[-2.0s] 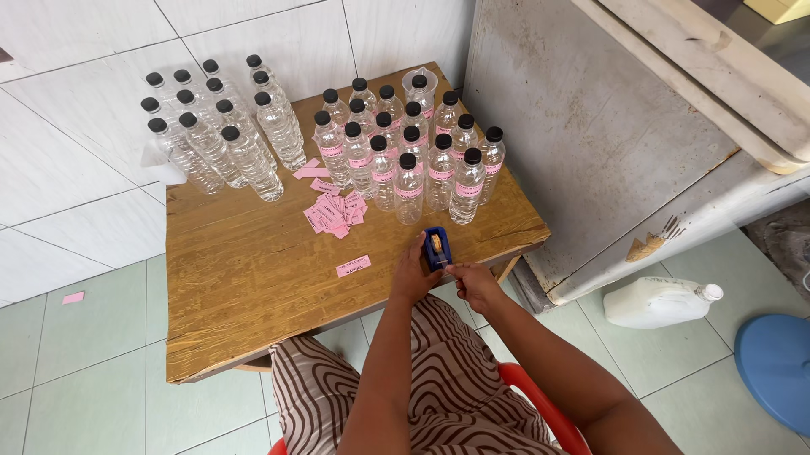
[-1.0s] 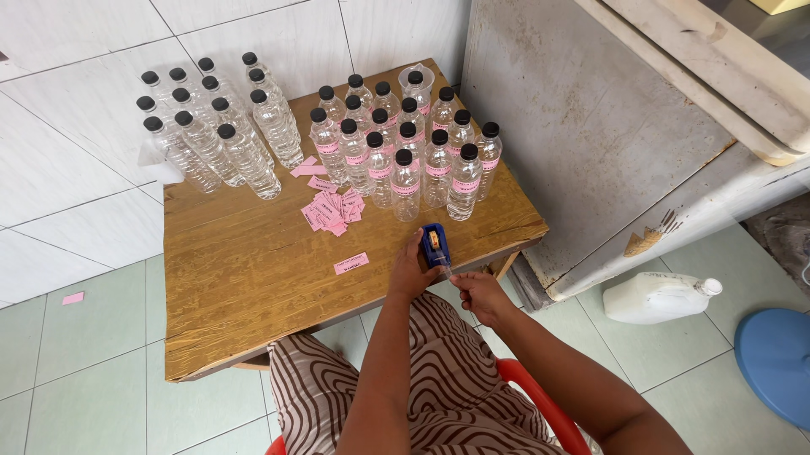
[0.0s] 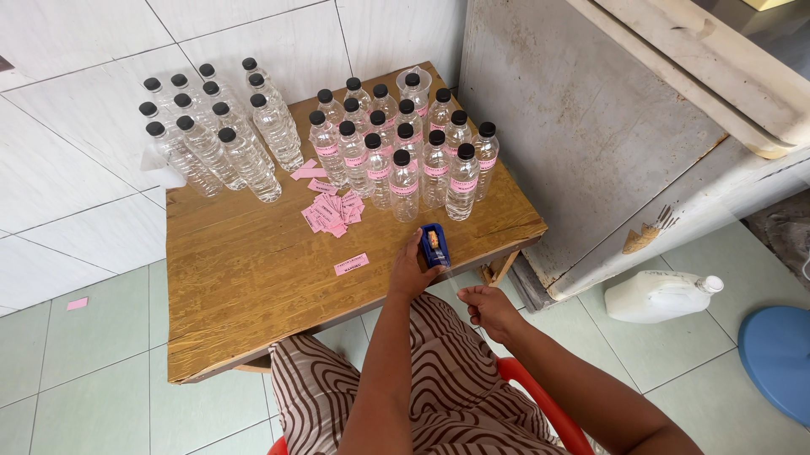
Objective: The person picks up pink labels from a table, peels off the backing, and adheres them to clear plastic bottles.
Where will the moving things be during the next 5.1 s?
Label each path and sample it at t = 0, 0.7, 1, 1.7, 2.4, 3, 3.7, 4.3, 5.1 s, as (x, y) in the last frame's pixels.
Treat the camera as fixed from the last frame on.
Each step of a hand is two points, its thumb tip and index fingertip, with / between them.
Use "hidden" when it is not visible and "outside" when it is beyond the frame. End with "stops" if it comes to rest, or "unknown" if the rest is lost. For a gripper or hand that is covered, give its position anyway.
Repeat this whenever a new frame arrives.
strip of clear tape: (453, 282) (453, 283) (455, 283) (457, 284) (454, 288) (449, 291) (451, 287) (441, 289) (370, 301)
left hand: (443, 266)/(420, 226) (442, 265)/(419, 226) (444, 268)/(420, 227) (444, 269)/(421, 226) (443, 265)/(420, 225) (430, 253)/(429, 264) (444, 261)/(438, 263) (419, 261)/(423, 263) (335, 284)/(315, 268)
right hand: (458, 294)/(460, 294) (462, 298)/(463, 297) (464, 299)/(463, 299) (463, 296)/(465, 300) (462, 307)/(462, 310) (458, 311)/(462, 314) (457, 310)/(462, 312) (456, 305)/(458, 308) (398, 309)/(402, 292)

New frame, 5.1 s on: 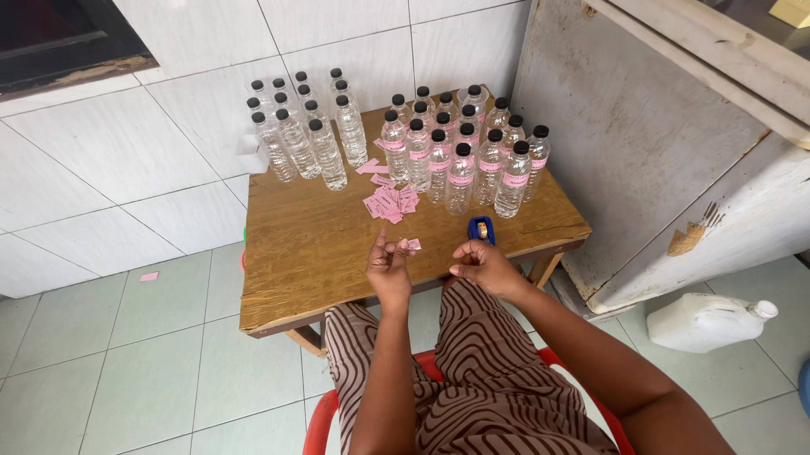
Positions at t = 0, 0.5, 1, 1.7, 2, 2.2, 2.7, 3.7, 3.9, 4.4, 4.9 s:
pink paper label: (406, 245) (406, 245) (406, 245) (406, 245) (406, 245) (406, 245) (407, 241) (409, 241) (406, 240) (400, 236) (399, 225)
strip of clear tape: (428, 260) (410, 252) (405, 238) (407, 238) (407, 238) (408, 238) (407, 239) (409, 239) (406, 238) (402, 236) (403, 224)
left hand: (401, 243)/(386, 230) (381, 246)/(380, 246) (377, 239)/(373, 238) (387, 242)/(383, 245) (392, 242)/(388, 245) (392, 243)/(389, 246) (392, 245)/(388, 247) (393, 246)/(388, 250) (389, 243)/(384, 247) (378, 234)/(377, 236) (374, 226)/(372, 229)
right hand: (452, 269)/(455, 257) (438, 253)/(439, 252) (426, 234)/(427, 234) (421, 225)/(427, 229) (424, 225)/(431, 229) (423, 226)/(430, 229) (423, 229)/(430, 232) (423, 226)/(430, 230) (422, 227)/(430, 231) (422, 233)/(428, 236) (411, 241)/(412, 246)

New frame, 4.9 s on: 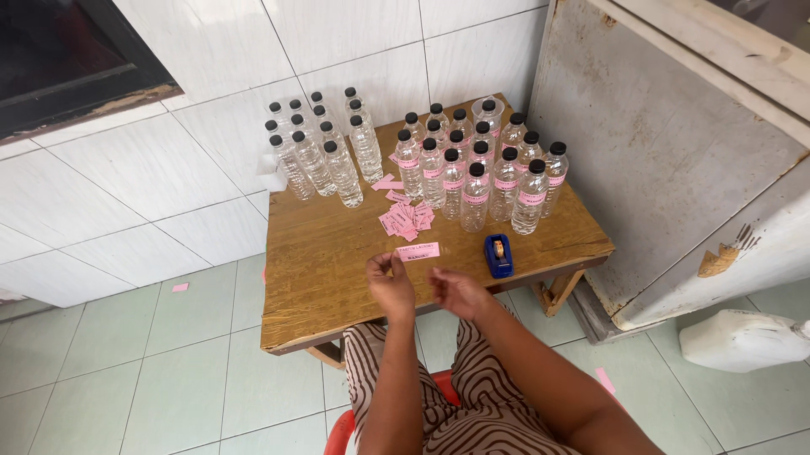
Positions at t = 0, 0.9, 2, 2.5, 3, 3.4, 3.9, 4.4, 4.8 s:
pink paper label: (418, 252) (423, 272) (429, 284) (425, 285) (419, 284) (380, 291) (395, 326) (399, 319) (403, 306)
strip of clear tape: (421, 252) (423, 274) (429, 287) (424, 288) (419, 287) (380, 294) (395, 332) (399, 324) (403, 310)
left hand: (393, 254)/(391, 256) (399, 281)/(396, 285) (403, 291)/(400, 297) (395, 294)/(394, 297) (392, 295)/(390, 299) (366, 293)/(364, 297) (392, 303)/(387, 309) (383, 301)/(380, 306) (371, 303)/(368, 309)
right hand: (430, 267)/(431, 272) (430, 263)/(438, 269) (420, 283)/(424, 286) (424, 283)/(431, 286) (418, 290)/(428, 289) (426, 297)/(430, 277) (399, 350)/(398, 333) (409, 337)/(411, 334) (436, 315)/(442, 320)

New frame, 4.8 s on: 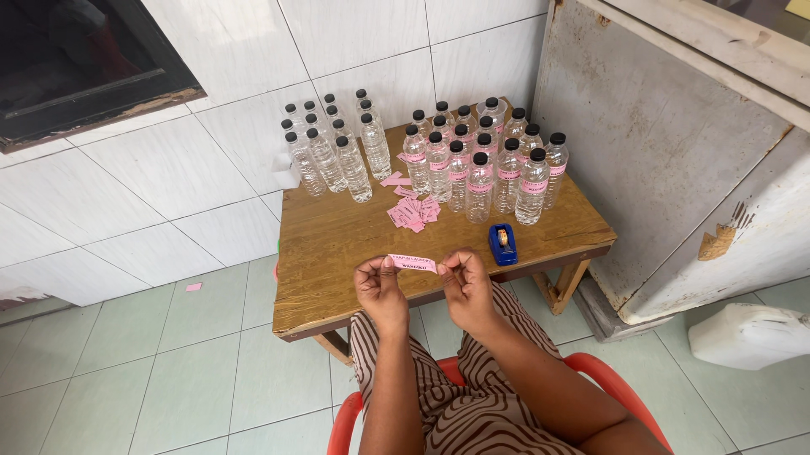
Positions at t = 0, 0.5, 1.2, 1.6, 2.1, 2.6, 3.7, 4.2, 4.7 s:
pink paper label: (413, 263) (407, 259) (411, 261) (405, 258) (388, 245) (374, 217) (346, 170) (354, 177) (406, 237)
clear plastic bottle with black cap: (354, 171) (354, 171) (354, 171) (354, 171) (354, 171) (354, 171) (352, 171) (355, 178) (405, 239)
strip of clear tape: (413, 263) (417, 259) (411, 261) (405, 258) (388, 245) (374, 217) hidden hidden hidden
left hand: (383, 259)/(381, 264) (377, 260)/(375, 266) (395, 257)/(380, 259) (389, 256)/(369, 254) (374, 246)/(346, 233) (360, 223)/(354, 223) (342, 174)/(337, 175) (351, 180)/(347, 182) (402, 244)/(396, 245)
right hand: (442, 265)/(448, 268) (458, 253)/(464, 252) (436, 265)/(436, 257) (431, 258)/(430, 252) (415, 242)/(413, 239) (394, 211)/(395, 209) (355, 172)/(358, 168) (357, 181)/(363, 177) (413, 244)/(419, 242)

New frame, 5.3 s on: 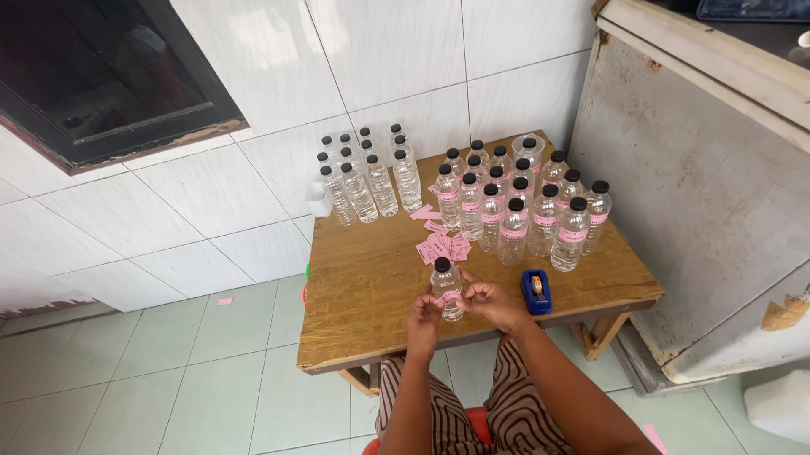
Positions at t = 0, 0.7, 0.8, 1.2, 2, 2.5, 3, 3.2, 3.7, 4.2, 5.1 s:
pink paper label: (448, 297) (452, 301) (454, 302) (462, 302) (458, 292) (460, 290) (460, 290) (459, 294) (466, 335) (480, 414) (441, 304)
clear plastic bottle with black cap: (447, 291) (448, 286) (449, 287) (451, 285) (454, 289) (456, 289) (456, 293) (457, 298) (459, 326) (470, 392) (440, 311)
left hand: (443, 297)/(438, 301) (440, 301)/(434, 301) (442, 302)/(436, 303) (454, 304)/(444, 301) (443, 293)/(438, 295) (448, 290)/(441, 290) (447, 287)/(441, 289) (446, 292)/(439, 294) (444, 334)/(431, 336) (442, 414)/(426, 415) (413, 311)/(403, 305)
right hand: (456, 304)/(463, 301) (467, 301)/(473, 295) (470, 301)/(475, 296) (480, 299)/(485, 295) (470, 289)/(476, 288) (468, 286)/(475, 283) (467, 286)/(473, 280) (466, 289)/(472, 283) (481, 324)/(495, 316) (500, 400)/(519, 395) (462, 292)/(476, 288)

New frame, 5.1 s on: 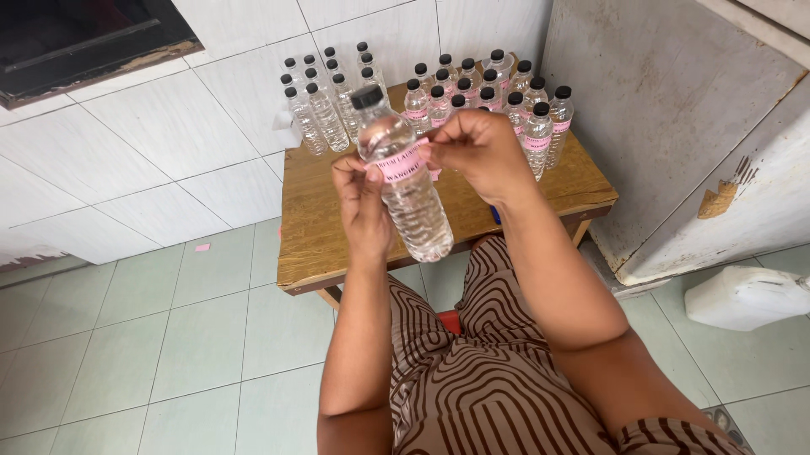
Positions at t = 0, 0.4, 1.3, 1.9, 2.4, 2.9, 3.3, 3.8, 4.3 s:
pink paper label: (402, 163) (382, 137) (385, 134) (383, 143) (391, 168) (390, 174) (389, 183) (383, 191) (384, 199)
clear plastic bottle with black cap: (404, 179) (390, 158) (393, 158) (395, 169) (400, 194) (405, 199) (405, 205) (396, 208) (396, 213)
left hand: (375, 168)/(367, 167) (357, 137)/(348, 135) (360, 134)/(357, 110) (349, 139)/(368, 122) (379, 158)/(383, 139) (404, 178)/(380, 145) (405, 182)/(387, 157) (386, 188)/(381, 161) (390, 197)/(377, 166)
right hand: (422, 151)/(435, 147) (399, 123)/(413, 120) (400, 116)/(413, 117) (397, 127)/(409, 127) (401, 161)/(411, 155) (407, 167)/(416, 160) (406, 180)/(413, 161) (426, 162)/(418, 156) (414, 180)/(415, 166)

